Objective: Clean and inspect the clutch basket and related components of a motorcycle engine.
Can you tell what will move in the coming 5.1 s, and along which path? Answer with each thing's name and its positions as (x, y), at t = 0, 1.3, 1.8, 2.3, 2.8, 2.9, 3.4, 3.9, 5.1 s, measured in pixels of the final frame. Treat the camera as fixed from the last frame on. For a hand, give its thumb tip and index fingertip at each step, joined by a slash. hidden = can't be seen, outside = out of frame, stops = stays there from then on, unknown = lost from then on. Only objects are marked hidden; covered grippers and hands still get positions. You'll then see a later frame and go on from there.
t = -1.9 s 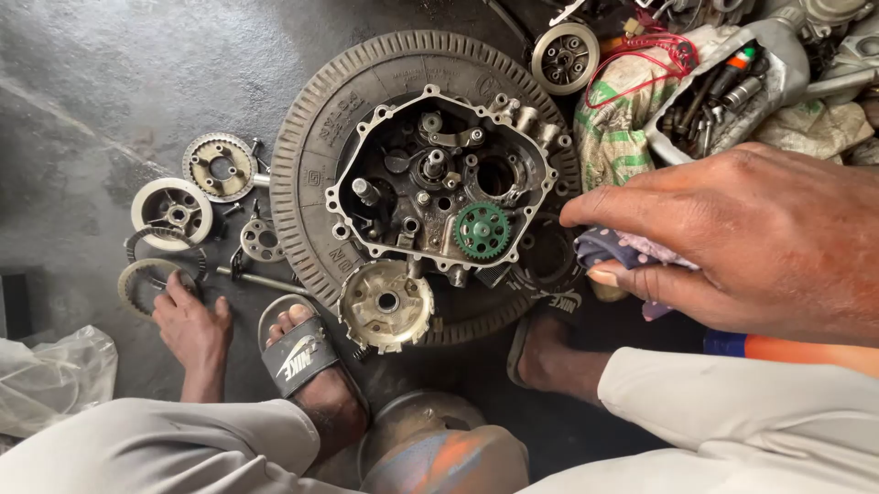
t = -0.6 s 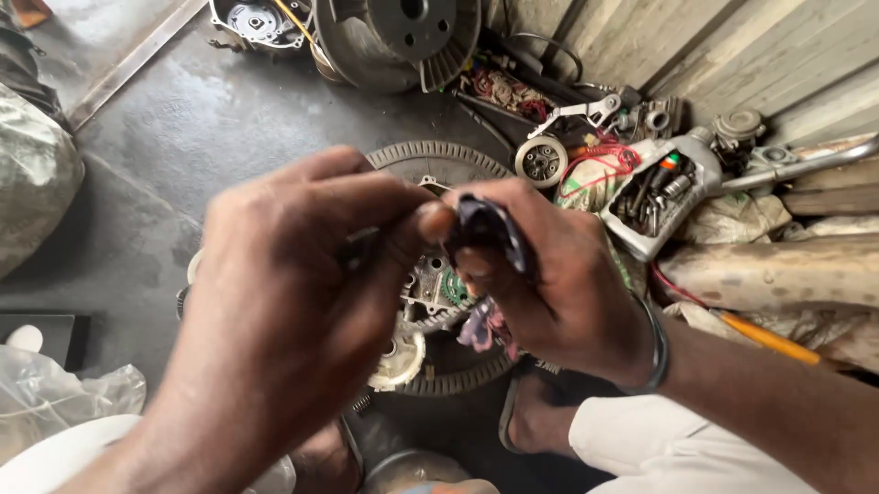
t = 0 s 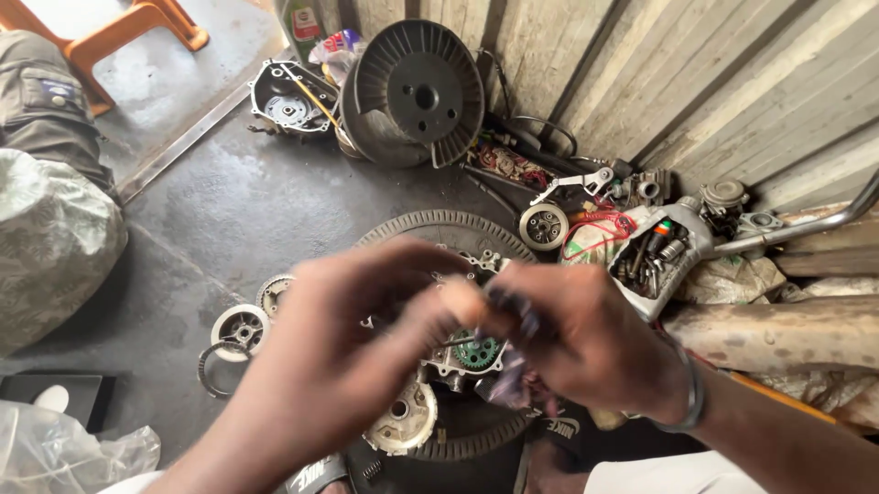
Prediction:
purple polka-dot rag: (516, 350) (510, 357) (538, 380) (505, 419) (499, 371) (514, 400) (502, 374) stops
steel clutch plate with inner teeth: (446, 336) (454, 342) (436, 366) (453, 365) hidden hidden hidden (457, 336) (461, 350)
left hand: (447, 270)/(453, 267) (377, 298)/(385, 363) (509, 351)/(442, 389) (534, 356)/(462, 368) (471, 285)/(484, 327) (522, 333)/(447, 383) (483, 283)/(485, 328) (386, 283)/(391, 355) (409, 304)/(393, 361)
right hand: (492, 325)/(499, 326) (500, 339)/(498, 322) (487, 374)/(492, 345) (490, 376)/(486, 359) (491, 354)/(486, 327) (494, 366)/(489, 349) (494, 353)/(498, 326) (515, 337)/(516, 328) (513, 358)/(501, 323)

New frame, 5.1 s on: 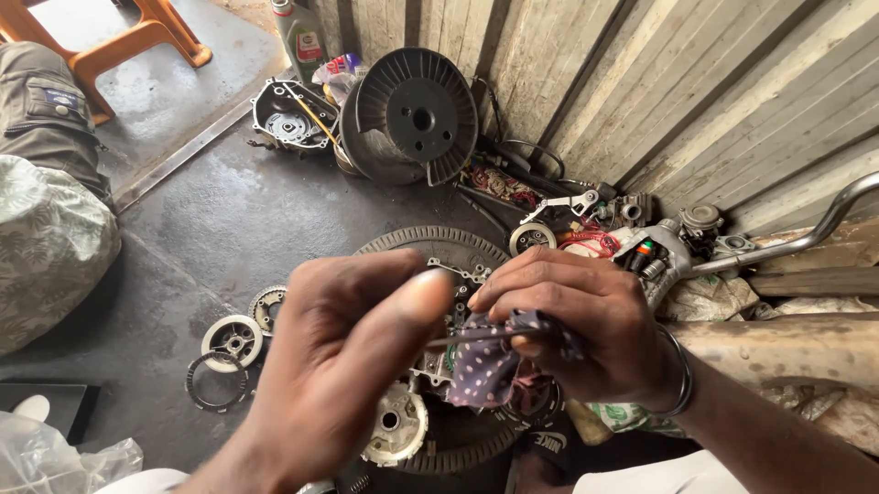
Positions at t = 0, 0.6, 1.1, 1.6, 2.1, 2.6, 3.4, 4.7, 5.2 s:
purple polka-dot rag: (497, 360) (498, 358) (502, 357) (504, 357) (506, 363) (507, 356) (521, 355) (529, 353) (504, 362)
steel clutch plate with inner teeth: (464, 338) (472, 335) (472, 330) (448, 331) (456, 322) (457, 323) (457, 324) (463, 347) (472, 364)
left hand: (422, 288)/(401, 348) (439, 286)/(417, 349) (428, 285)/(412, 345) (407, 288)/(418, 347) (399, 269)/(425, 305) (441, 291)/(442, 265) (475, 312)/(454, 234) (492, 351)/(456, 265) (520, 378)/(451, 303)
right hand: (511, 347)/(499, 318) (500, 346)/(491, 314) (505, 341)/(500, 319) (505, 339)/(499, 316) (511, 330)/(506, 319) (495, 342)/(495, 318) (517, 336)/(522, 317) (500, 369)/(499, 333) (502, 362)/(497, 322)

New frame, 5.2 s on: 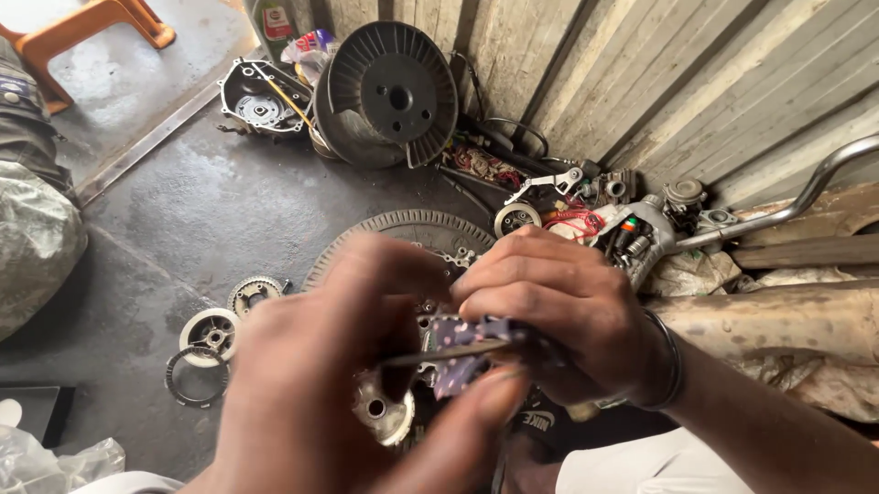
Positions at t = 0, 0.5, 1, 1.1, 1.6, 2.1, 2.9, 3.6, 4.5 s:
purple polka-dot rag: (481, 350) (475, 354) (481, 367) (483, 369) (535, 278) (531, 346) (606, 380) (632, 392) (579, 398)
steel clutch plate with inner teeth: (446, 354) (461, 358) (475, 364) (473, 368) (402, 274) (414, 292) (409, 342) (543, 372) (513, 369)
left hand: (494, 368)/(423, 291) (545, 391)/(463, 296) (538, 390)/(464, 308) (547, 403)/(473, 322) (343, 198)/(338, 213) (365, 203)/(365, 213) (299, 210)/(335, 183) (452, 285)/(414, 165) (448, 362)/(427, 235)
right hand: (478, 350)/(474, 309) (484, 359)/(471, 306) (493, 380)/(479, 315) (500, 383)/(491, 322) (552, 222)/(526, 198) (492, 311)/(469, 305) (511, 363)/(469, 336) (566, 359)/(568, 350) (541, 366)/(546, 349)

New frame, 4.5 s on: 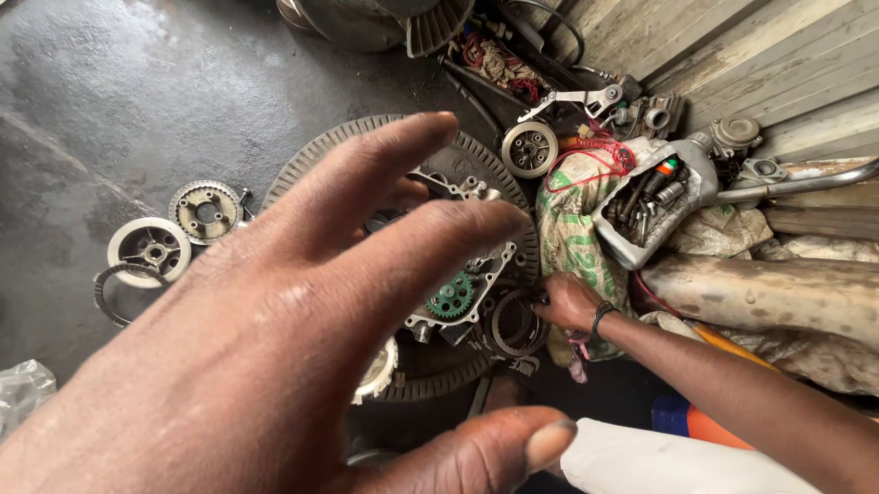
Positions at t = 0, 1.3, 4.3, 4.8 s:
purple polka-dot rag: (574, 346) (605, 245) hidden (480, 273)
black clutch friction plate with outer tabs: (132, 295) (132, 295) (170, 248) (407, 292)
left hand: (537, 457)/(496, 210) (529, 332)/(452, 195) (134, 234)/(147, 222) (419, 336)/(424, 286)
right hand: (539, 310)/(545, 292) (597, 168)/(596, 168) unknown

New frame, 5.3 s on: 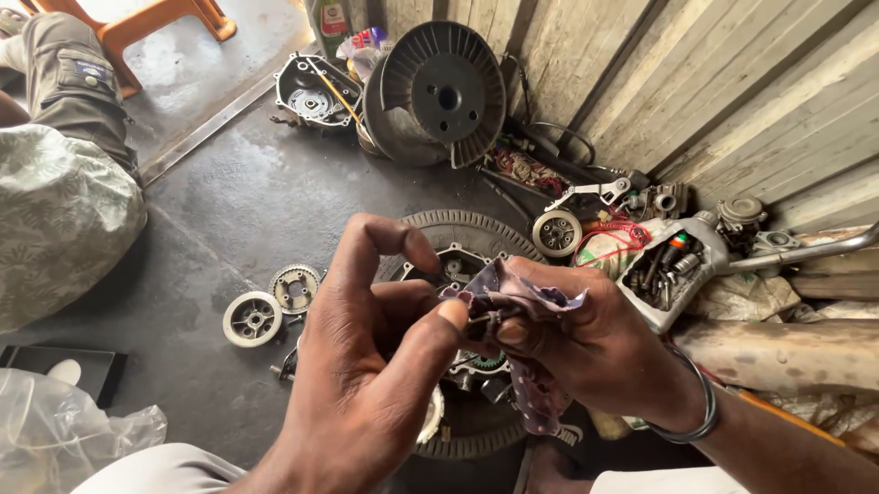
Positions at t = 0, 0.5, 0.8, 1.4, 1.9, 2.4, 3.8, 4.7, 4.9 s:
purple polka-dot rag: (529, 322) (545, 251) (572, 250) (555, 251) (534, 296) (603, 225) (558, 315) (622, 239) (554, 308)
black clutch friction plate with outer tabs: (474, 327) (473, 318) (481, 311) (472, 295) (480, 317) (518, 331) (529, 360) (519, 341) (517, 348)
left hand: (455, 311)/(430, 271) (441, 284)/(432, 282) (474, 274)/(474, 291) (447, 248)/(446, 283) (497, 293)/(475, 309) (510, 293)/(484, 341) (534, 321)/(498, 348) (493, 290)/(473, 335) (511, 302)/(486, 336)
right hand: (499, 328)/(484, 317) (563, 241)/(526, 233) (597, 254)/(559, 241) (563, 232)/(536, 221) (525, 300)/(507, 283) (596, 221)/(574, 229) (558, 324)/(552, 335) (617, 245)/(588, 238) (561, 314)/(530, 288)

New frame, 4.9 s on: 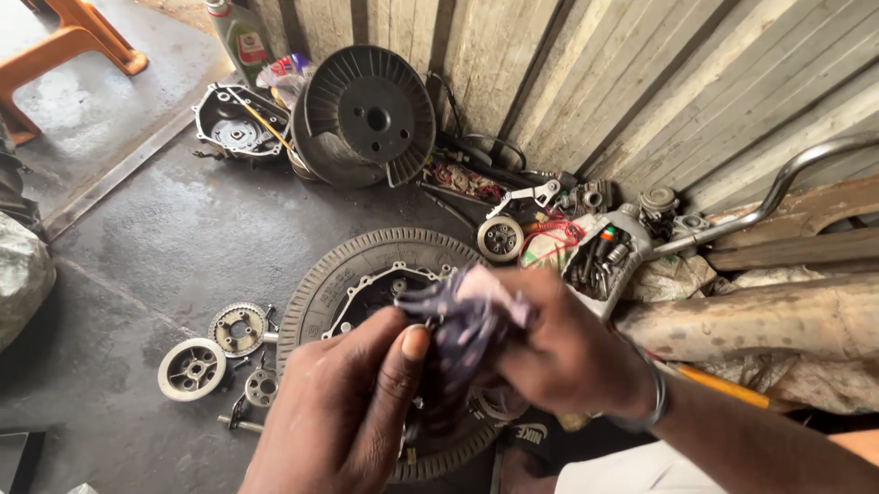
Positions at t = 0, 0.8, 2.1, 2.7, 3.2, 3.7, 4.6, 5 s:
purple polka-dot rag: (467, 327) (463, 350) (490, 302) (482, 322) (573, 244) (517, 261) (514, 332) (577, 236)
black clutch friction plate with outer tabs: (433, 370) (439, 385) (450, 314) (443, 289) (470, 345) (460, 314) (445, 364) (445, 335)
left hand: (417, 328)/(403, 363) (433, 347)/(429, 371) (382, 314)/(386, 388) (340, 295)/(380, 350) (410, 339)/(410, 402) (401, 326)/(413, 386) (439, 365)/(436, 353) (410, 337)/(396, 372)
right hand: (474, 331)/(442, 310) (462, 353)/(465, 357) (502, 290)/(469, 274) (509, 299)/(486, 259) (563, 240)/(539, 249) (527, 265)/(497, 258) (529, 337)/(503, 339) (566, 226)/(545, 224)

